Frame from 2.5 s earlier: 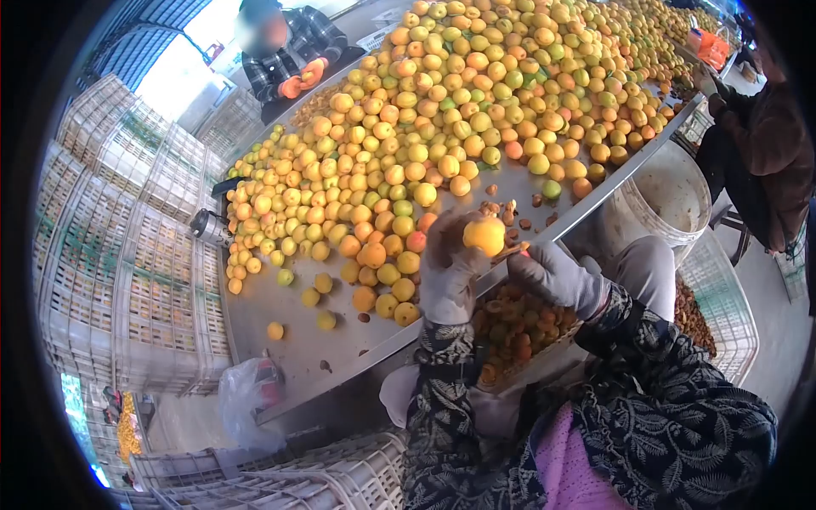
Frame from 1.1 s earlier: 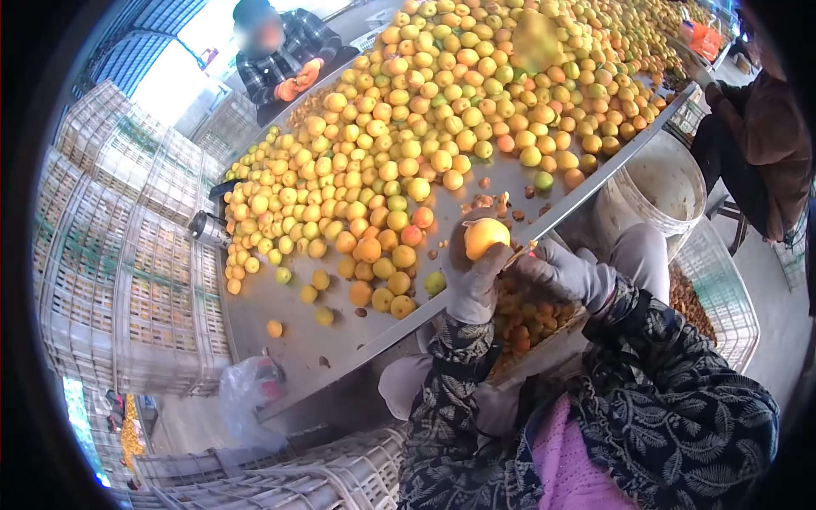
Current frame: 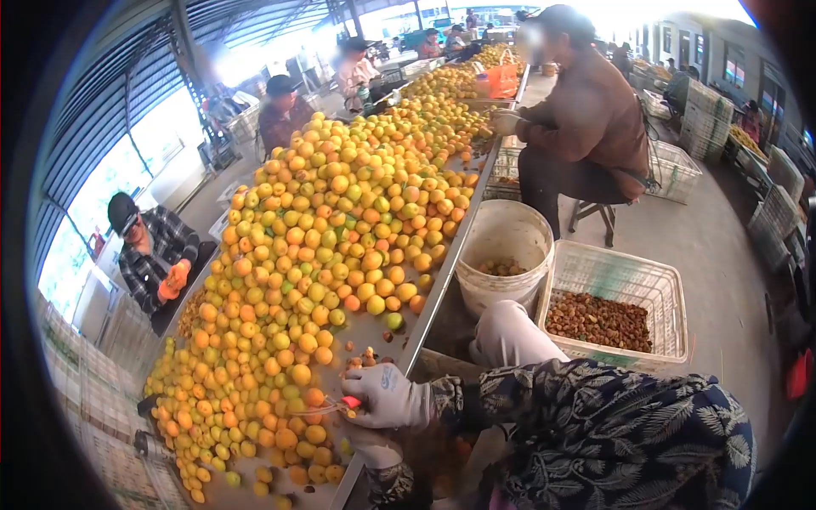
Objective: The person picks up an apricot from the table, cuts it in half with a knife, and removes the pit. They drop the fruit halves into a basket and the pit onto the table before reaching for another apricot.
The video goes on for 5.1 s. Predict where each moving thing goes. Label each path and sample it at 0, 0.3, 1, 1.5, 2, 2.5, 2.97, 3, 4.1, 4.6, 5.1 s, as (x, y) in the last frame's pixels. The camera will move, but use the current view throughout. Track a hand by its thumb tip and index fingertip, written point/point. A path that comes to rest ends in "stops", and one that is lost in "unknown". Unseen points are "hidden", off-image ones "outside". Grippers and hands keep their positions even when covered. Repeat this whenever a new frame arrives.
curved knife with red handle: (329, 407) (341, 348) (352, 338) (370, 367) (384, 374) (391, 385) (385, 261) (384, 253) (292, 409) (307, 408) (321, 408)
large orange apricot: (351, 412) (359, 397) (367, 401) (370, 410) (378, 412) (393, 418) hidden hidden hidden hidden hidden
yellow-green apricot: (342, 447) (342, 447) (342, 447) hidden hidden hidden hidden hidden (292, 442) (301, 428) (313, 419)
left hand: (345, 404)/(353, 393) (358, 403)/(357, 396) (351, 409)/(360, 401) (341, 409)/(338, 398) (326, 400)/(333, 396) (350, 398)/(356, 397) (357, 407)/(368, 406) (356, 407)/(367, 406) (266, 458)/(270, 448) (288, 427)/(299, 409) (303, 414)/(316, 405)
right hand: (345, 409)/(355, 395) (338, 370)/(340, 377) (358, 376)/(350, 376) (373, 388)/(371, 394) (387, 395)/(383, 397) (396, 404)/(399, 402) (374, 293)/(376, 313) (374, 276)/(375, 301) (307, 437)/(305, 431) (318, 423)/(320, 415) (329, 422)/(339, 416)

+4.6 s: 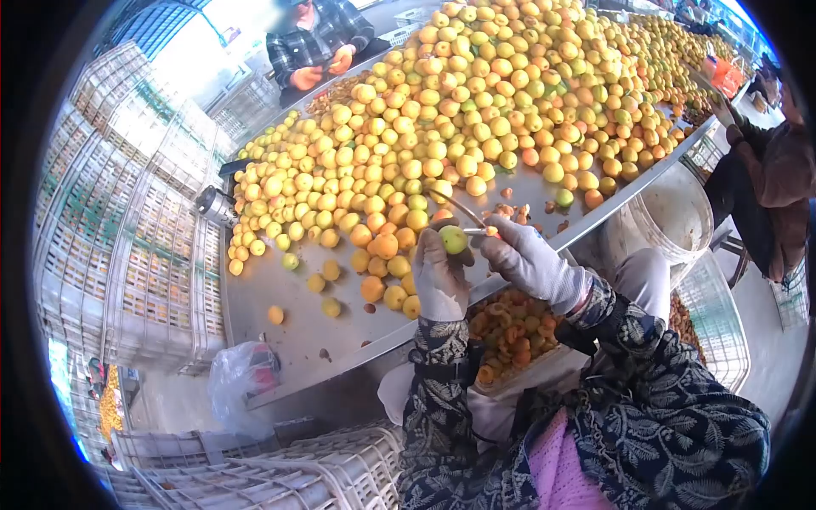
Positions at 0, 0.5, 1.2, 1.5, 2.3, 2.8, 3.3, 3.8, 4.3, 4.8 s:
curved knife with red handle: (476, 222) (473, 231) (488, 241) (497, 235) (526, 257) (535, 254) (534, 248) (560, 203) (554, 196) (504, 218)
yellow-green apricot: (451, 240) (463, 240) (469, 235) (477, 229) (496, 252) (503, 247) (507, 240) (514, 250) (531, 236) hidden
left hand: (427, 232)/(447, 221) (447, 228)/(464, 226) (447, 230)/(474, 228) (457, 228)/(481, 220) (500, 256)/(500, 239) (507, 254)/(511, 235) (514, 243)/(514, 221) (533, 260)/(522, 238) (533, 240)/(524, 224) (499, 238)/(514, 236)
right hand: (484, 244)/(478, 237) (477, 251)/(483, 251) (496, 261)/(501, 254) (503, 255)/(500, 247) (532, 270)/(521, 259) (544, 270)/(525, 267) (553, 264)/(536, 285) (557, 220)/(544, 240) (537, 215)/(531, 209) (512, 229)/(515, 220)

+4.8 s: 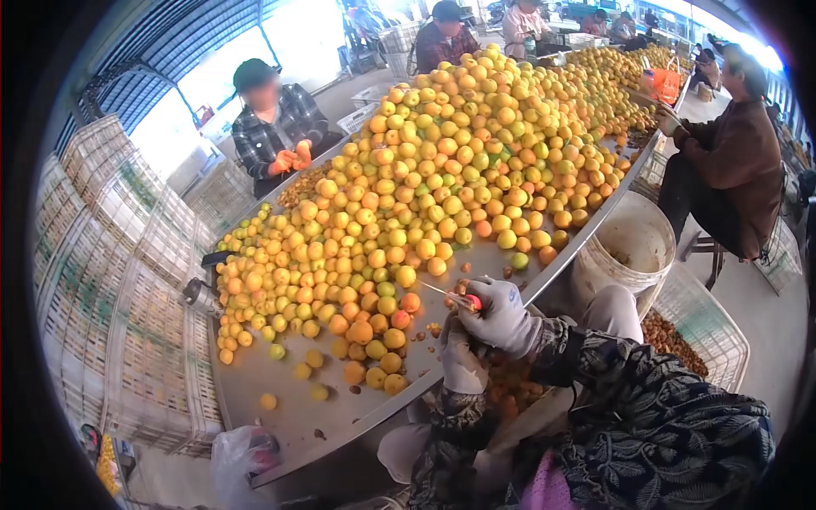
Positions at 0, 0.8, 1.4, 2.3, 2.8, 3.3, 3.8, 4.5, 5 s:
curved knife with red handle: (455, 297) (452, 289) (416, 322) (460, 276) (453, 286) (443, 273) (475, 284) (466, 287) (488, 237)
yellow-green apricot: hidden hidden hidden (462, 321) (451, 321) (442, 321) (454, 317) (471, 312) (464, 323)
left hand: (455, 314)/(468, 310) (448, 325)/(453, 315) (448, 328)/(442, 320) (464, 324)/(452, 305) (443, 321)/(445, 309) (418, 312)/(438, 315) (438, 318)/(445, 313) (473, 313)/(474, 301) (476, 323)/(470, 310)
right hand: (463, 306)/(465, 296) (451, 306)/(457, 312) (430, 331)/(440, 322) (453, 293)/(445, 302) (447, 303)/(448, 307) (436, 292)/(442, 303) (457, 296)/(454, 296) (471, 316)/(468, 303) (463, 271)/(462, 277)

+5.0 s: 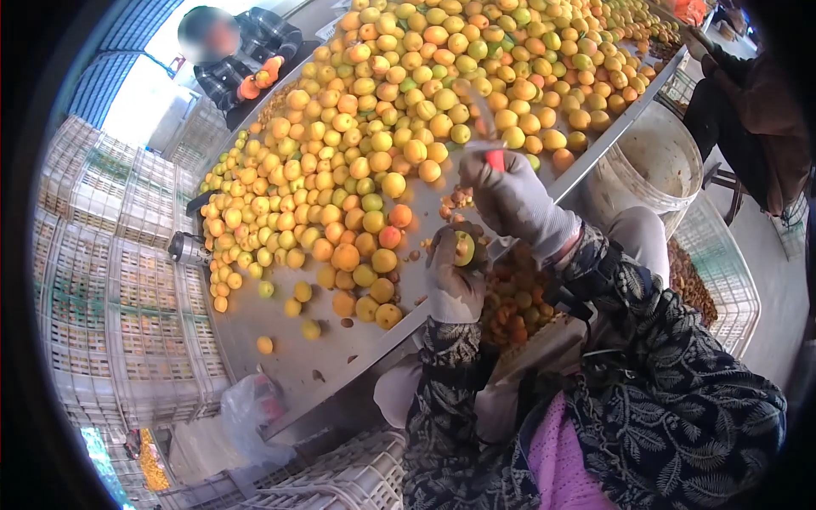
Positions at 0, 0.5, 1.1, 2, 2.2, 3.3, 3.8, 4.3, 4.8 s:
curved knife with red handle: (490, 136) (478, 145) (416, 189) (457, 171) (439, 232) (432, 161) (432, 162) (396, 188) (426, 241)
yellow-green apricot: (463, 247) (471, 256) (457, 251) (435, 243) (437, 246) hidden hidden hidden hidden
left hand: (477, 248)/(469, 230) (478, 245)/(465, 227) (444, 234)/(444, 219) (403, 226)/(434, 216) (409, 223)/(437, 210) (424, 229)/(444, 228) (425, 234)/(438, 236) (421, 237)/(422, 226) (409, 228)/(426, 217)
right hand: (457, 183)/(457, 189) (445, 168)/(442, 183) (409, 236)/(419, 244) (444, 211)/(443, 203) (450, 247)/(446, 227) (411, 191)/(409, 184) (415, 189)/(412, 185) (386, 225)/(392, 238) (438, 259)/(429, 240)

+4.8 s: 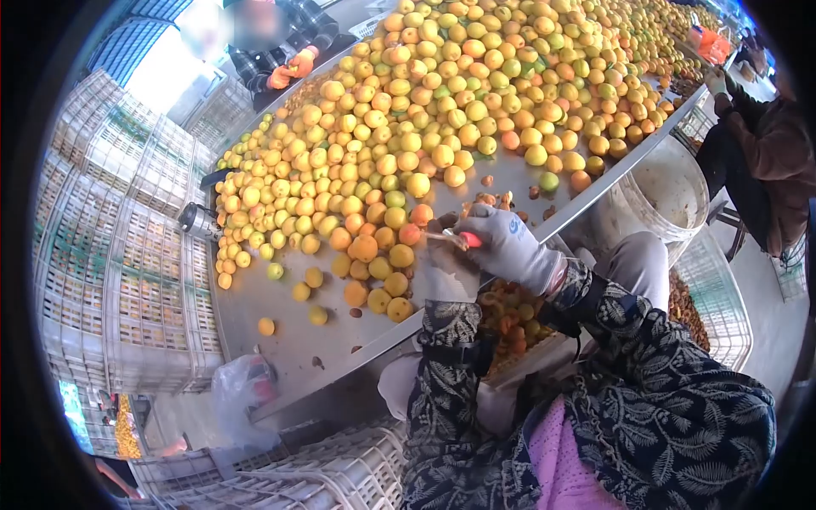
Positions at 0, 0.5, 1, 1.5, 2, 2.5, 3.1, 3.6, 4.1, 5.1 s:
curved knife with red handle: (451, 238) (494, 204) (520, 161) (492, 200) (486, 211) (484, 224) (498, 240) (603, 182) (685, 159) (573, 183)
small green apricot: (548, 182) (548, 182) (514, 184) (471, 219) (468, 226) (458, 220) (472, 239) (580, 199) hidden hidden
left hand: (435, 225)/(452, 217) (507, 257)/(512, 258) (489, 227)/(500, 224) (462, 220)/(468, 208) (465, 226)/(469, 216) (443, 222)/(460, 213) (467, 243)/(467, 220) (556, 254)/(534, 213) (493, 240)/(492, 231) (447, 205)/(451, 178)
right hand: (461, 256)/(455, 237) (508, 217)/(511, 201) (525, 201)/(516, 181) (503, 217)/(490, 219) (485, 225)/(484, 236) (491, 241)/(487, 226) (503, 252)/(494, 247) (587, 196)/(585, 184) (672, 170)/(677, 166) (577, 201)/(576, 199)

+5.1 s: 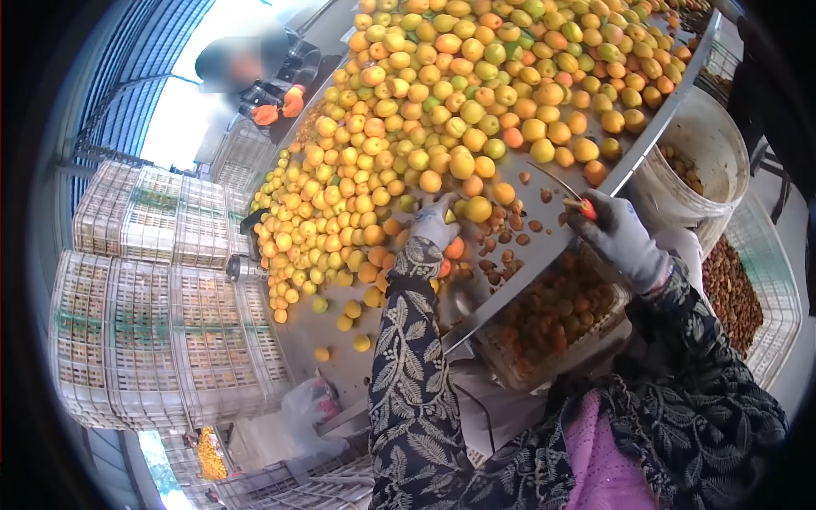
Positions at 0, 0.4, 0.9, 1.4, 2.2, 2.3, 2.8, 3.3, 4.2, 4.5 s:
curved knife with red handle: (573, 196) (582, 191) (704, 147) (702, 136) (725, 140) (720, 146) (595, 207) (515, 248) (490, 242) (483, 277)
small yellow apricot: hidden (501, 215) (685, 135) hidden hidden hidden hidden hidden hidden hidden
small yellow apricot: hidden hidden (478, 228) (580, 185) (699, 135) (691, 139) hidden hidden hidden hidden
greenish-yellow apricot: hidden hidden (474, 255) (474, 255) (474, 255) (467, 245) (447, 219) (496, 297) (443, 301) (411, 321)
left hand: (457, 226)/(456, 196) (505, 233)/(500, 205) (573, 264)/(570, 247) (464, 214)/(443, 210) (532, 214)/(530, 212) (481, 220)/(481, 219) (447, 222)/(431, 206) (507, 282)/(500, 259) (477, 281)/(465, 263) (467, 293)/(462, 263)
right hand: (578, 219)/(580, 213) (582, 220)/(576, 204) (702, 139)/(675, 139) (688, 135)/(675, 132) (708, 135)/(689, 141) (704, 142)/(688, 145) (600, 221)/(589, 214) (516, 277)/(509, 265) (491, 261)/(508, 247) (491, 298)/(491, 280)

